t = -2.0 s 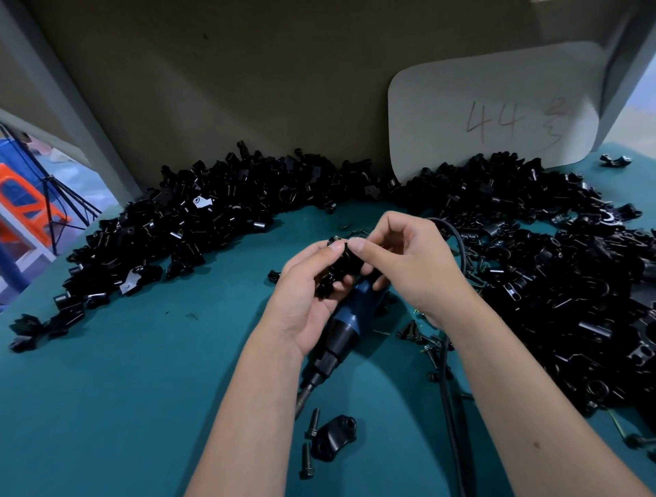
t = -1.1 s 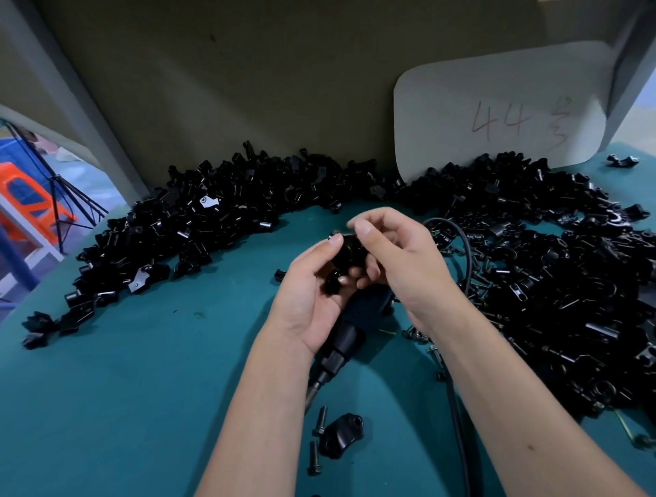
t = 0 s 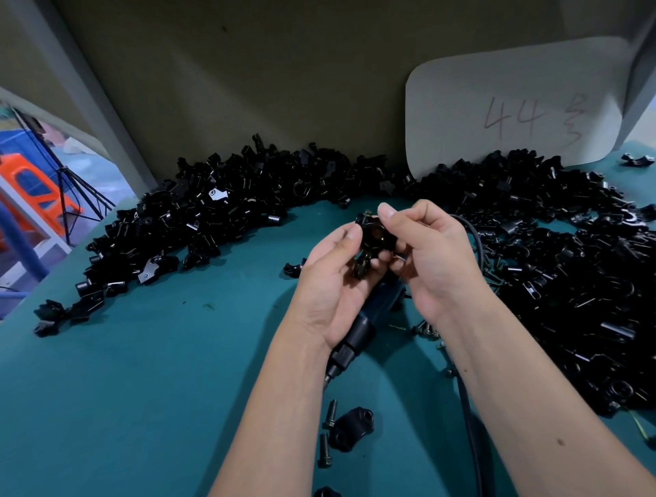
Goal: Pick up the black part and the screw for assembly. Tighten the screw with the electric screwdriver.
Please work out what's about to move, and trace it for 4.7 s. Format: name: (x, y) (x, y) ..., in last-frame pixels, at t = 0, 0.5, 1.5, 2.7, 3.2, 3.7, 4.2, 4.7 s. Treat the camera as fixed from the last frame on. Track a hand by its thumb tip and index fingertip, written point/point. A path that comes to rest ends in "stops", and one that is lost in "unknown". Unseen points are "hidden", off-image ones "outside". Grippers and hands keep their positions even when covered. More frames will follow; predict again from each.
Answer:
black ring clamp assembly with screws: (370, 241) (368, 247) (361, 242) (339, 249) (318, 256) (312, 256) (322, 274) (338, 286)
blue electric screwdriver: (369, 313) (369, 313) (369, 313) (369, 313) (370, 302) (410, 250) (465, 221) (478, 210)
left hand: (360, 229)/(379, 227) (362, 236)/(370, 228) (352, 235)/(365, 225) (354, 240)/(342, 256) (315, 240)/(310, 260) (310, 242)/(305, 259) (330, 261)/(311, 271) (346, 281)/(328, 288)
right hand: (378, 210)/(403, 230) (371, 218)/(371, 220) (370, 214)/(368, 224) (341, 270)/(354, 237) (356, 256)/(419, 243) (417, 214)/(429, 216) (484, 155)/(488, 170) (471, 165)/(496, 168)

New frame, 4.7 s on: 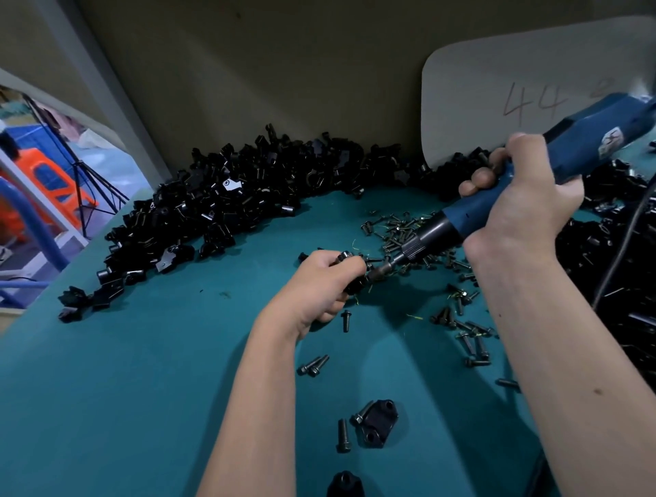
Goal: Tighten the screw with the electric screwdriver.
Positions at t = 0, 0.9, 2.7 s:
blue electric screwdriver: (502, 195) (507, 200) (517, 197)
left hand: (363, 269)/(345, 276) (367, 266)/(347, 279) (399, 283)/(362, 286)
right hand: (495, 149)/(521, 152) (495, 160)/(529, 160) (530, 148)/(543, 156)

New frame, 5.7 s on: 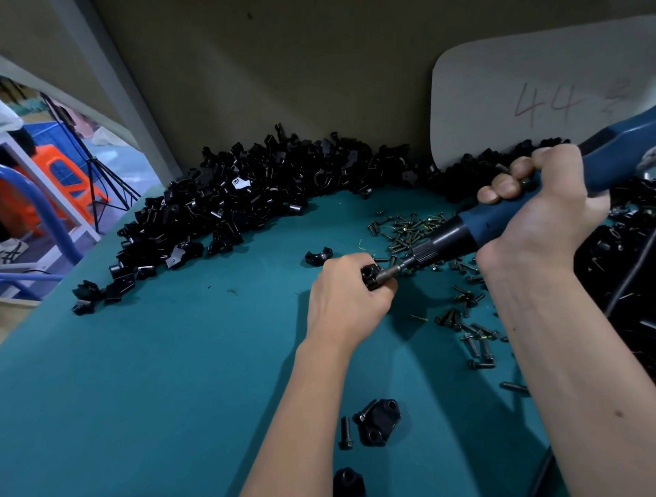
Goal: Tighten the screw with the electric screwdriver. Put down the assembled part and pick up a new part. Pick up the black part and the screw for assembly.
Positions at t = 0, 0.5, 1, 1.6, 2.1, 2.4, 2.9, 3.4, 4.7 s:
black ring clamp assembly with screws: (371, 277) (351, 258) (323, 259) (340, 255) (347, 247) (374, 236) hidden hidden hidden
blue electric screwdriver: hidden (532, 210) (410, 255) (381, 287) (382, 292) stops
left hand: (385, 281)/(365, 291) (376, 253)/(362, 272) (313, 227)/(325, 256) (321, 227)/(344, 257) (325, 232)/(336, 243) (351, 211)/(367, 228) (608, 183)/(607, 221) (615, 214)/(604, 220) (306, 224)/(295, 205)

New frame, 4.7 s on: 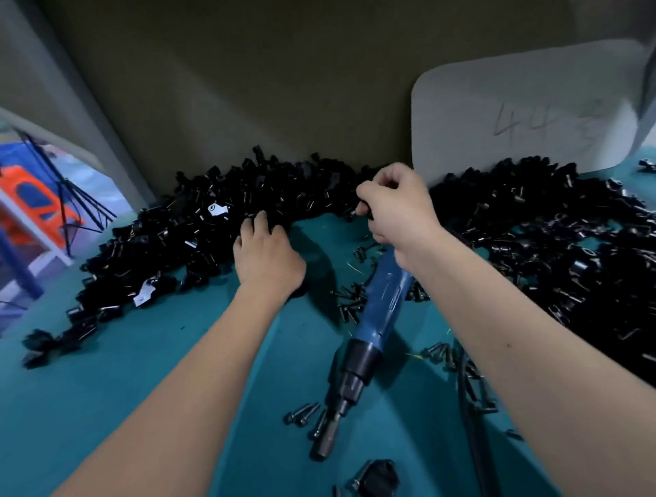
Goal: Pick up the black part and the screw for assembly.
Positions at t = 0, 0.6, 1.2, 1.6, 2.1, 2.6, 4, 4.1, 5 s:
black clamp body: hidden hidden (356, 248) (363, 257) (348, 256) (373, 260) (371, 266) (372, 265) (382, 271)
black curved clamp cap: (370, 208) (418, 215) (421, 227) (403, 235) (402, 233) (395, 237) (400, 252) (396, 250) (400, 255)
left hand: (287, 252)/(275, 231) (282, 236)/(274, 221) (359, 247)/(355, 228) (345, 238)/(359, 238) (339, 251)/(344, 247) (382, 247)/(377, 230) (406, 269)/(393, 241) (399, 264)/(392, 238) (403, 257)/(398, 249)
right hand: (367, 195)/(376, 192) (427, 202)/(410, 194) (430, 219)/(412, 194) (411, 235)/(397, 212) (410, 236)/(402, 217) (407, 241)/(397, 219) (386, 275)/(398, 249) (387, 275)/(395, 248) (409, 273)/(409, 256)

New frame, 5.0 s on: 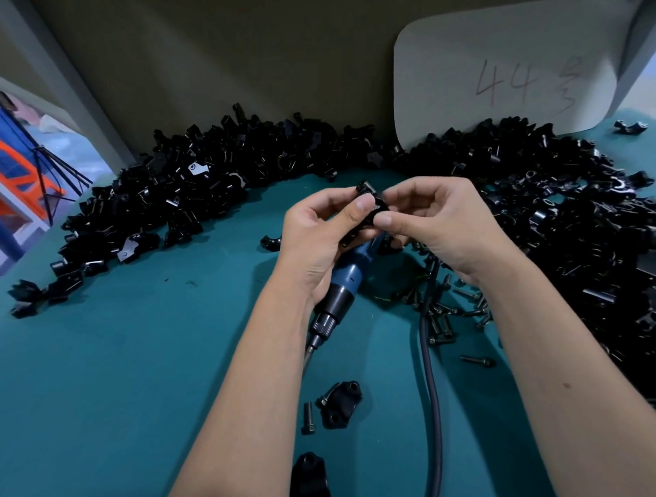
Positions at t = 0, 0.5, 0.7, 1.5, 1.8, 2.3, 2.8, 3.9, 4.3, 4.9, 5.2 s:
black clamp body: (354, 217) (330, 208) (335, 210) (356, 218) (360, 220) (347, 208) (348, 216) (340, 224) (341, 224) (351, 223) (345, 220)
black curved clamp cap: (371, 202) (341, 196) (345, 199) (369, 206) (372, 208) (361, 198) (363, 207) (355, 212) (355, 212) (367, 211) (361, 205)
dark metal screw: hidden hidden (405, 227) (387, 204) (376, 199) (350, 180) (353, 187) (347, 193) (348, 195) (351, 189) hidden
dark metal screw: hidden hidden hidden hidden hidden (392, 187) (380, 199) (358, 195) (358, 198) (361, 191) (362, 187)
left hand: (372, 203)/(369, 196) (331, 192)/(333, 196) (338, 197)/(336, 197) (375, 219)/(364, 205) (379, 221)/(369, 206) (350, 192)/(352, 196) (347, 195)/(357, 200) (347, 187)/(353, 202) (349, 190)/(352, 204) (356, 189)/(370, 206) (348, 182)/(369, 200)
right hand: (377, 217)/(380, 204) (400, 248)/(403, 246) (411, 230)/(412, 230) (389, 191)/(390, 199) (382, 195)/(389, 207) (401, 176)/(390, 180) (385, 184)/(388, 194) (364, 194)/(360, 197) (359, 194)/(366, 204) (363, 178)/(389, 203) (368, 186)/(360, 192)

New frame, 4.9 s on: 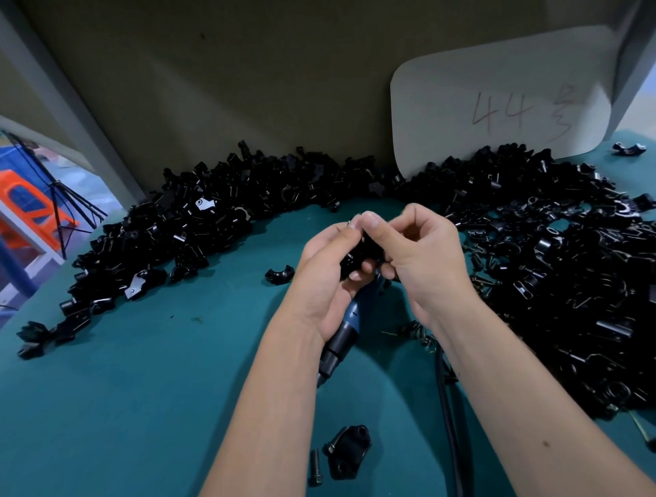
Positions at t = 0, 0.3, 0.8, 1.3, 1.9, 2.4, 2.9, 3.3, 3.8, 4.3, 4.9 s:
black clamp body: (355, 257) (348, 254) (354, 254) (355, 255) (365, 249) (370, 252) (369, 249) (366, 249) (366, 246) (358, 242) (340, 240)
black curved clamp cap: (369, 246) (363, 240) (368, 241) (369, 244) (378, 239) (385, 241) (381, 238) (379, 238) (380, 240) (369, 232) (349, 229)
dark metal screw: (353, 223) hidden hidden hidden (364, 221) (369, 227) (367, 225) (366, 226) (366, 228) (352, 217) (336, 212)
dark metal screw: (362, 227) (364, 223) hidden hidden hidden hidden hidden hidden hidden (362, 217) (348, 214)
left hand: (358, 224)/(372, 239) (349, 218)/(371, 233) (355, 220)/(369, 236) (359, 224)/(367, 230) (373, 238)/(370, 230) (388, 244)/(375, 234) (381, 244)/(367, 236) (384, 243)/(366, 233) (381, 243)/(365, 231) (363, 236)/(353, 227) (346, 227)/(341, 225)
right hand: (364, 215)/(391, 238) (370, 221)/(362, 228) (371, 213)/(375, 230) (366, 221)/(378, 235) (375, 220)/(373, 216) (375, 216)/(384, 224) (381, 210)/(375, 218) (369, 215)/(380, 230) (379, 203)/(388, 234) (381, 208)/(382, 230) (357, 229)/(354, 216)

